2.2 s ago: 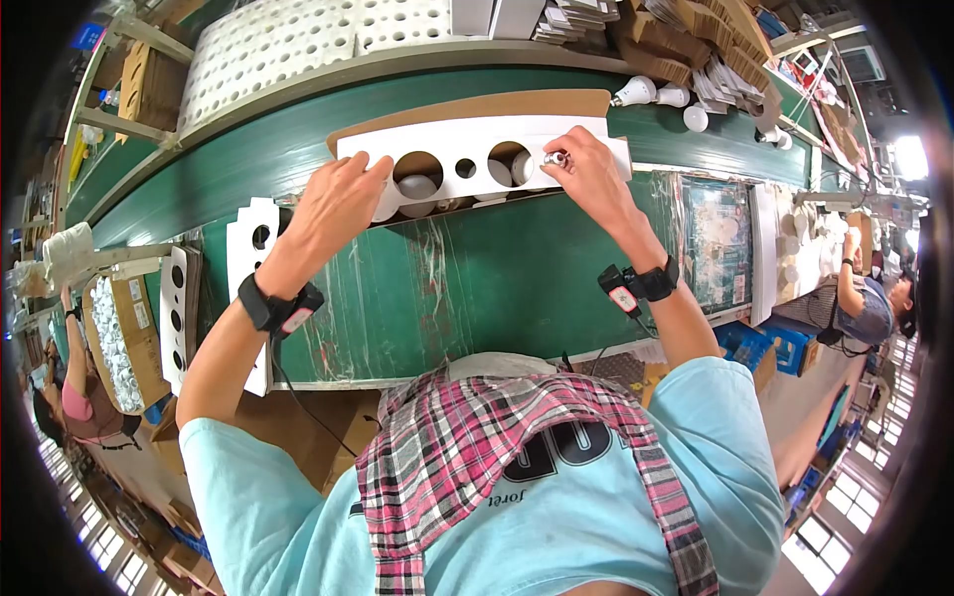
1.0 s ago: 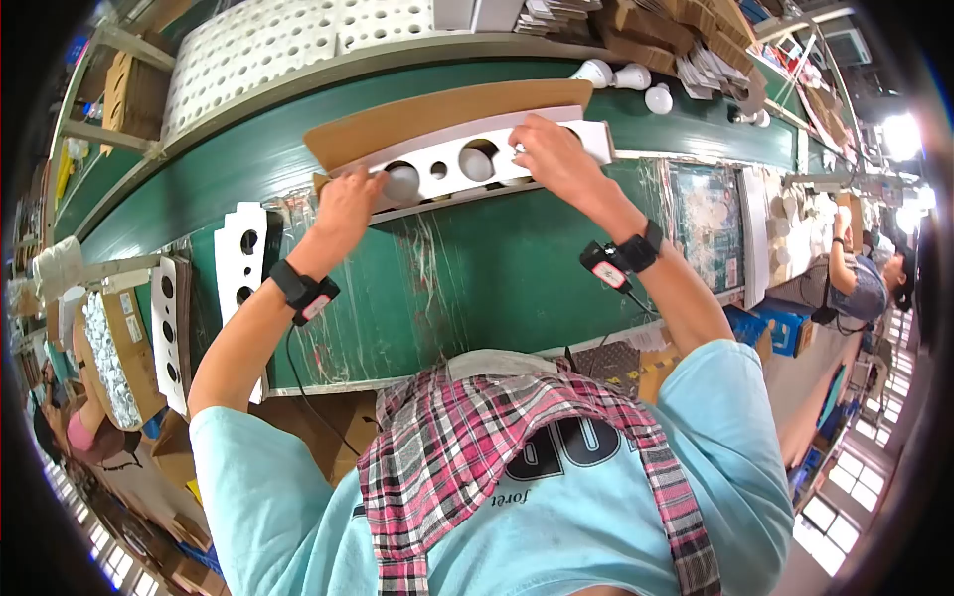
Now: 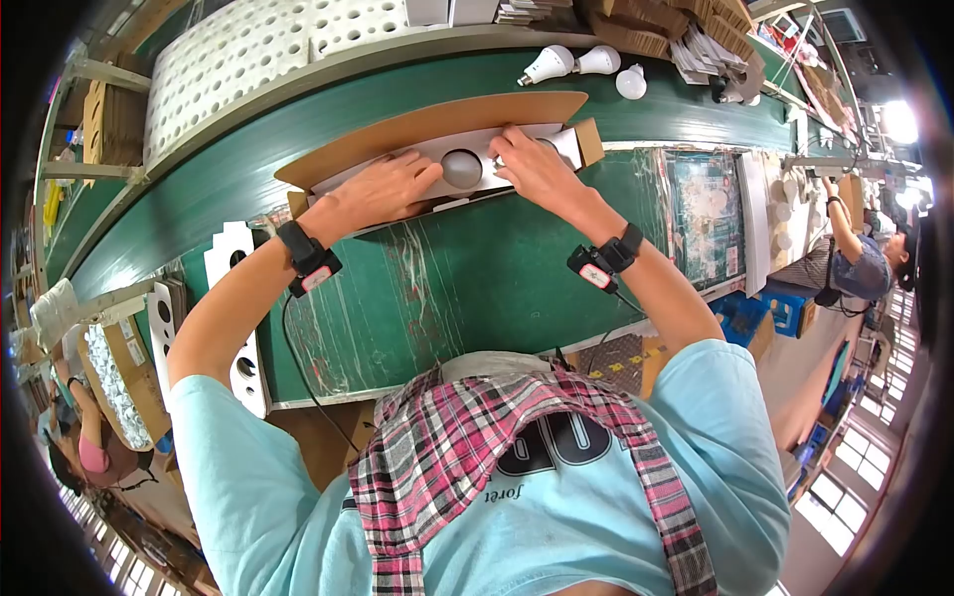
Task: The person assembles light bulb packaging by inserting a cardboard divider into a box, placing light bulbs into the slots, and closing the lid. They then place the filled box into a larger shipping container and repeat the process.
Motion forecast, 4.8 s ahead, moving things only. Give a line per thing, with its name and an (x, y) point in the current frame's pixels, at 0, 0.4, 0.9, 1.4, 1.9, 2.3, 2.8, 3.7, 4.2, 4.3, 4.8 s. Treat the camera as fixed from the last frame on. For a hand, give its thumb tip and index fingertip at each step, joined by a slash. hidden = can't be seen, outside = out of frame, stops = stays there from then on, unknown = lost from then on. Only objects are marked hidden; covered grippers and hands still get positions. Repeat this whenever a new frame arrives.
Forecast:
long white cardboard box: (443, 161) (443, 161) (443, 161) (437, 171) (281, 130) (236, 148) stops
white cardboard divider with holes: (455, 170) (455, 175) (456, 184) (255, 150) stops
white light bulb: (549, 64) (549, 64) (549, 64) (549, 64) (549, 64) (549, 64) (399, 65) (238, 423) (278, 448) hidden hidden
white light bulb: (598, 61) (598, 61) (598, 61) (598, 61) (539, 36) (527, 53) (494, 112) (282, 305) (289, 442) hidden hidden
white light bulb: (630, 83) (630, 83) (630, 83) (630, 83) (577, 67) (559, 63) (507, 125) (246, 356) hidden hidden hidden
left hand: (418, 205)/(427, 178) (416, 197)/(434, 171) (417, 208)/(427, 184) (365, 231)/(379, 221) (218, 187)/(220, 171) (463, 106)/(442, 58) (462, 135)/(440, 105) (313, 374)/(282, 368) (363, 534)/(359, 530) (381, 550)/(379, 544) (445, 485)/(447, 483)
right hand: (502, 172)/(504, 156) (501, 178)/(500, 159) (533, 170)/(529, 155) (572, 167)/(562, 160) (539, 61)/(544, 36) (523, 55)/(549, 62) (496, 111)/(511, 108) (290, 274)/(268, 251) (240, 458)/(235, 457) (263, 535)/(259, 534) (369, 499)/(366, 493)

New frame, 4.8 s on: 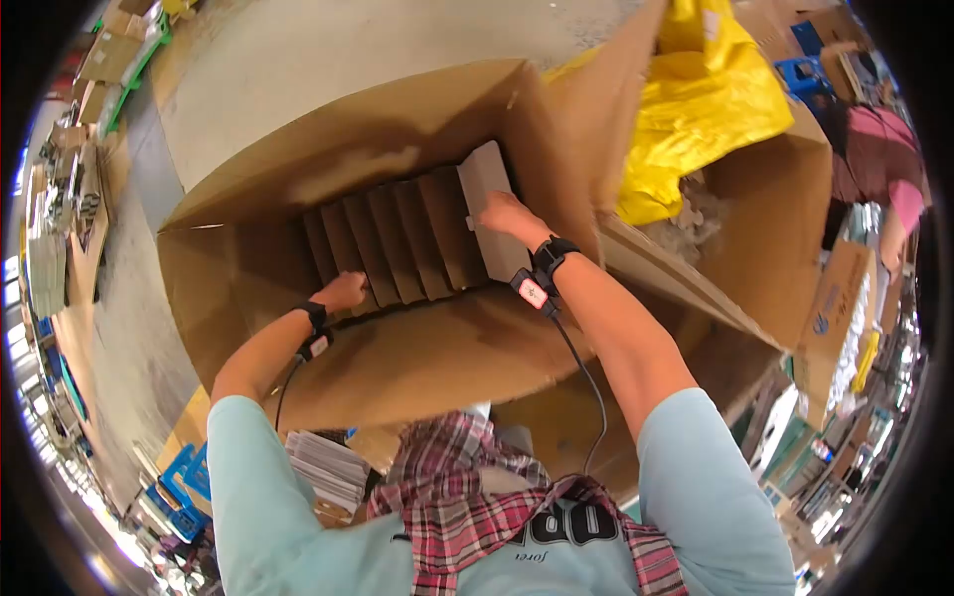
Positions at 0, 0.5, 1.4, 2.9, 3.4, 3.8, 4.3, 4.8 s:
long white cardboard box: (405, 238) (405, 238) (411, 228) outside outside outside outside outside
long white cardboard box: (432, 234) (432, 234) (453, 226) outside outside outside outside outside
long white cardboard box: (486, 212) (490, 214) (486, 209) outside outside outside stops
left hand: (364, 291)/(363, 285) (394, 252)/(395, 255) (438, 240)/(429, 233) outside outside outside outside (587, 581)/(585, 584)
right hand: (485, 215)/(492, 211) (495, 213)/(503, 211) (467, 227)/(477, 232) outside outside outside outside outside

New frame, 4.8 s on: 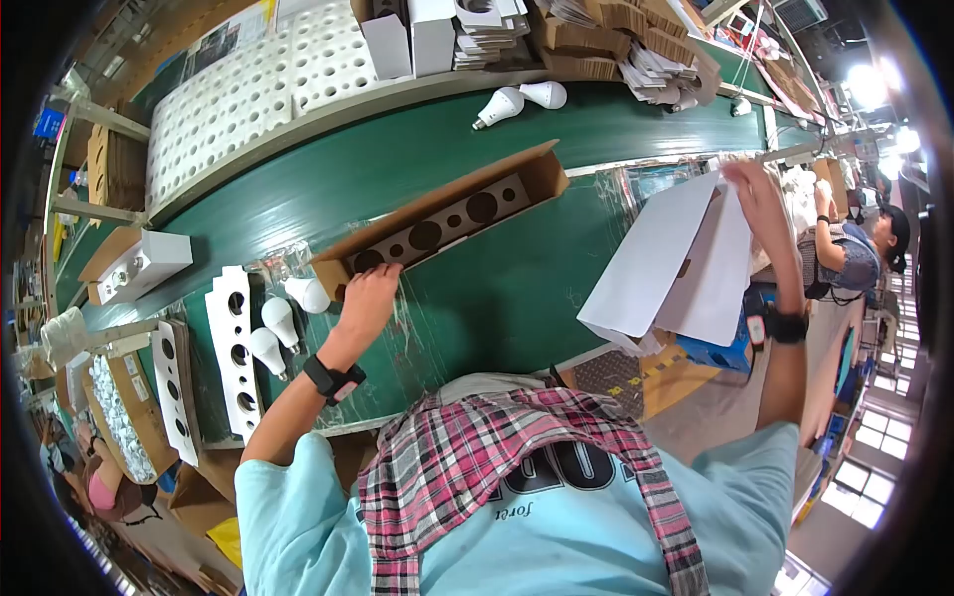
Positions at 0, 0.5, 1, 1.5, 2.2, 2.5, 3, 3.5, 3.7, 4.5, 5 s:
long white cardboard box: (440, 223) (450, 249) (463, 243) (473, 232) (456, 236) (459, 236) (443, 245) (432, 253) (430, 247) (434, 256) (422, 256)
white light bulb: (501, 106) (493, 118) (507, 85) (461, 238) (441, 247) (427, 249) (382, 269) stops
white light bulb: (546, 94) (546, 94) (546, 94) (546, 94) (546, 94) (546, 94) (546, 94) (546, 94) (546, 94) (435, 121) (503, 245)
left hand: (386, 291)/(392, 269) (375, 305)/(390, 281) (395, 300)/(411, 278) (412, 297)/(416, 274) (412, 305)/(417, 283) (410, 305)/(416, 282) (365, 312)/(381, 289) (376, 312)/(375, 286) (404, 299)/(410, 267) (411, 298)/(419, 279) (411, 288)/(427, 271)
right hand: (736, 177)/(726, 165) (518, 107)/(487, 97) (515, 78)/(504, 76) (460, 243)/(456, 232) (427, 266)/(436, 224) (411, 265)/(433, 237) (602, 182)/(584, 176) (637, 201)/(635, 197) (575, 132)/(568, 130) (429, 102)/(428, 104) (507, 232)/(487, 223)

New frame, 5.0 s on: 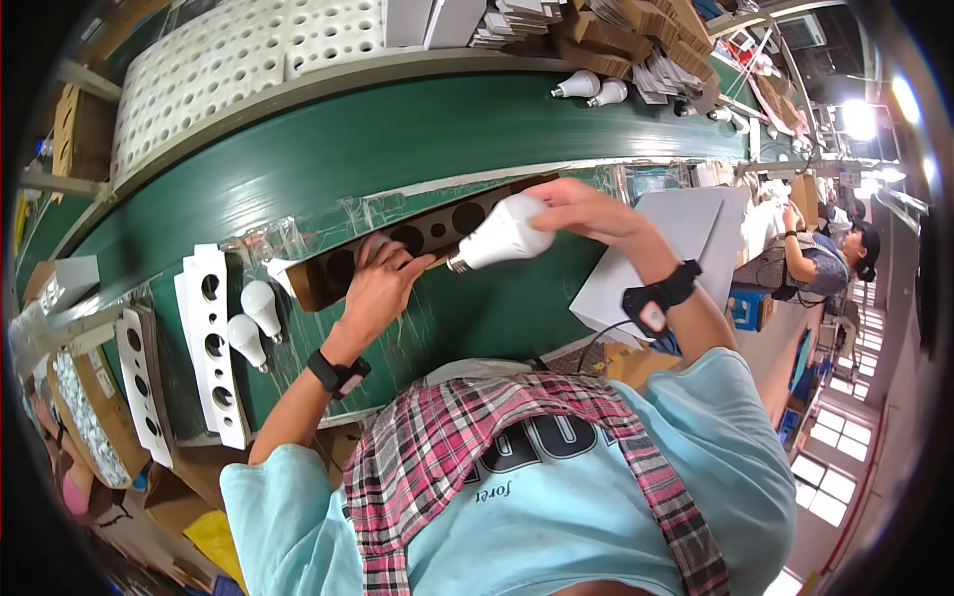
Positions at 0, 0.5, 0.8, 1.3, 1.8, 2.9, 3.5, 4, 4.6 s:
white light bulb: (504, 232) (452, 226) stops
white light bulb: (610, 92) (610, 92) (610, 92) (610, 92) (610, 92) (610, 92) (610, 92) (513, 89) (577, 229)
left hand: (410, 275)/(428, 257) (408, 278)/(429, 260) (414, 275)/(426, 257) (575, 354)/(616, 311) (573, 355)/(631, 336) (475, 305)/(485, 285) (655, 530)/outside (483, 281)/(503, 262) (527, 247)/(525, 197)
right hand: (536, 228)/(506, 213) (436, 244)/(455, 210) (438, 230)/(464, 211) (468, 218)/(472, 211) (483, 222)/(476, 222) (594, 226)/(591, 229) (591, 204)/(587, 201) (512, 77)/(521, 82) (588, 264)/(601, 209)

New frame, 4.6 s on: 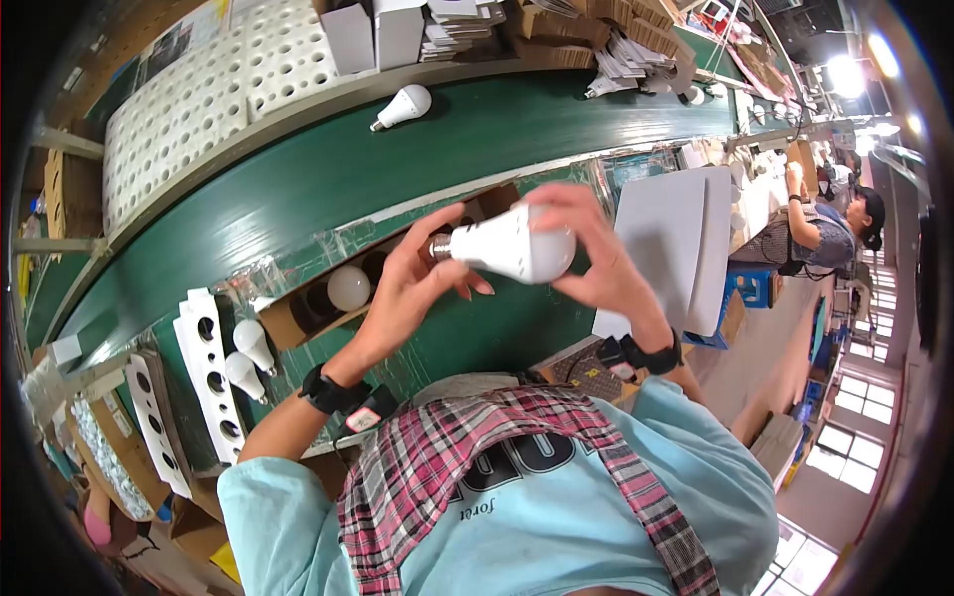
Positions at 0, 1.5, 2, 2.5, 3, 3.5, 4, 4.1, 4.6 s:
long white cardboard box: (388, 268) (398, 267) (403, 265) (406, 255) (419, 239) (423, 243) stops
white light bulb: (511, 244) (504, 207) stops
white light bulb: (404, 106) (404, 106) (325, 141) (428, 95) (435, 272) (405, 260) (413, 253) stops
left hand: (467, 268)/(465, 215) (363, 317)/(381, 297) (369, 330)/(385, 295) (378, 305)/(393, 285) (382, 299)/(394, 279) (377, 309)/(395, 287) (347, 331)/(356, 312) (266, 318)/(269, 299) (223, 421)/(188, 410)
right hand: (541, 276)/(537, 218) (479, 77)/(463, 78) (340, 151)/(327, 138) (436, 81)/(431, 54) (482, 242)/(463, 232) (418, 258)/(432, 248) (503, 143)/(497, 146) (545, 87)/(539, 76) (518, 106)/(514, 76)

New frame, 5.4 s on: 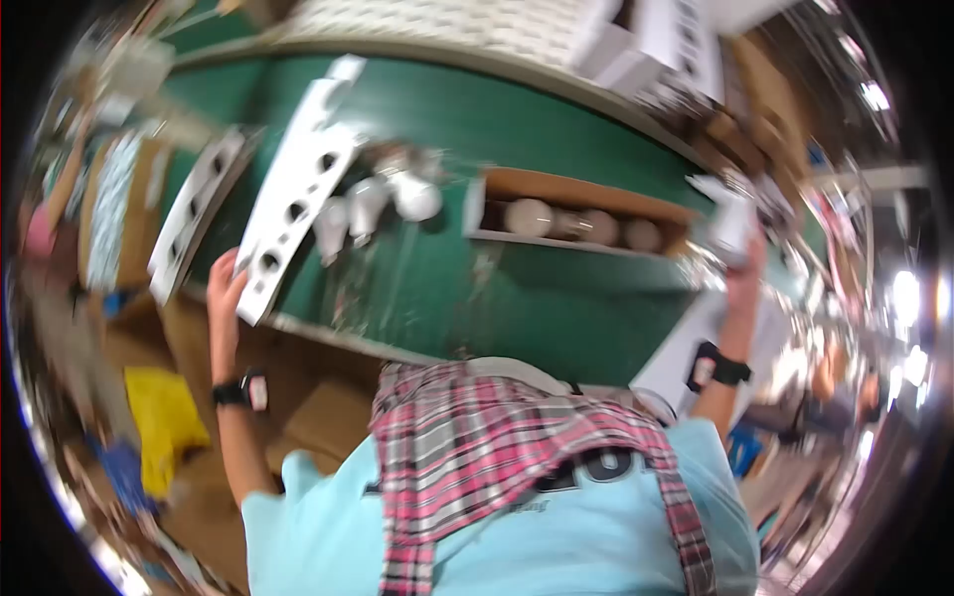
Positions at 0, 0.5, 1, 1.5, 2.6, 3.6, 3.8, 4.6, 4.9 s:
white light bulb: (730, 226) (597, 275) (583, 276) (563, 231) (572, 322) (572, 320) (567, 319) (568, 310) (573, 303)
white light bulb: (737, 187) (737, 187) (737, 187) (709, 170) (644, 310) (649, 323) (672, 332) (650, 331) (653, 332)
white cardboard divider with holes: (298, 186) (555, 135) (653, 174) (598, 95) (608, 301) (608, 312) (617, 316) stops
left hand: (245, 272)/(239, 251) (535, 223)/(543, 197) (545, 254)/(577, 219) (556, 173)/(546, 164) (589, 317)/(593, 304) (588, 323)/(593, 313) (583, 324)/(587, 313) (580, 314)/(585, 300) (583, 311)/(587, 297)
right hand: (748, 239)/(744, 214) (620, 298)/(609, 250) (638, 245)/(585, 252) (715, 184)/(717, 168) (635, 311)/(656, 303) (640, 316)/(660, 317) (636, 353)/(645, 347) (653, 338)/(664, 331) (662, 341)/(671, 336)

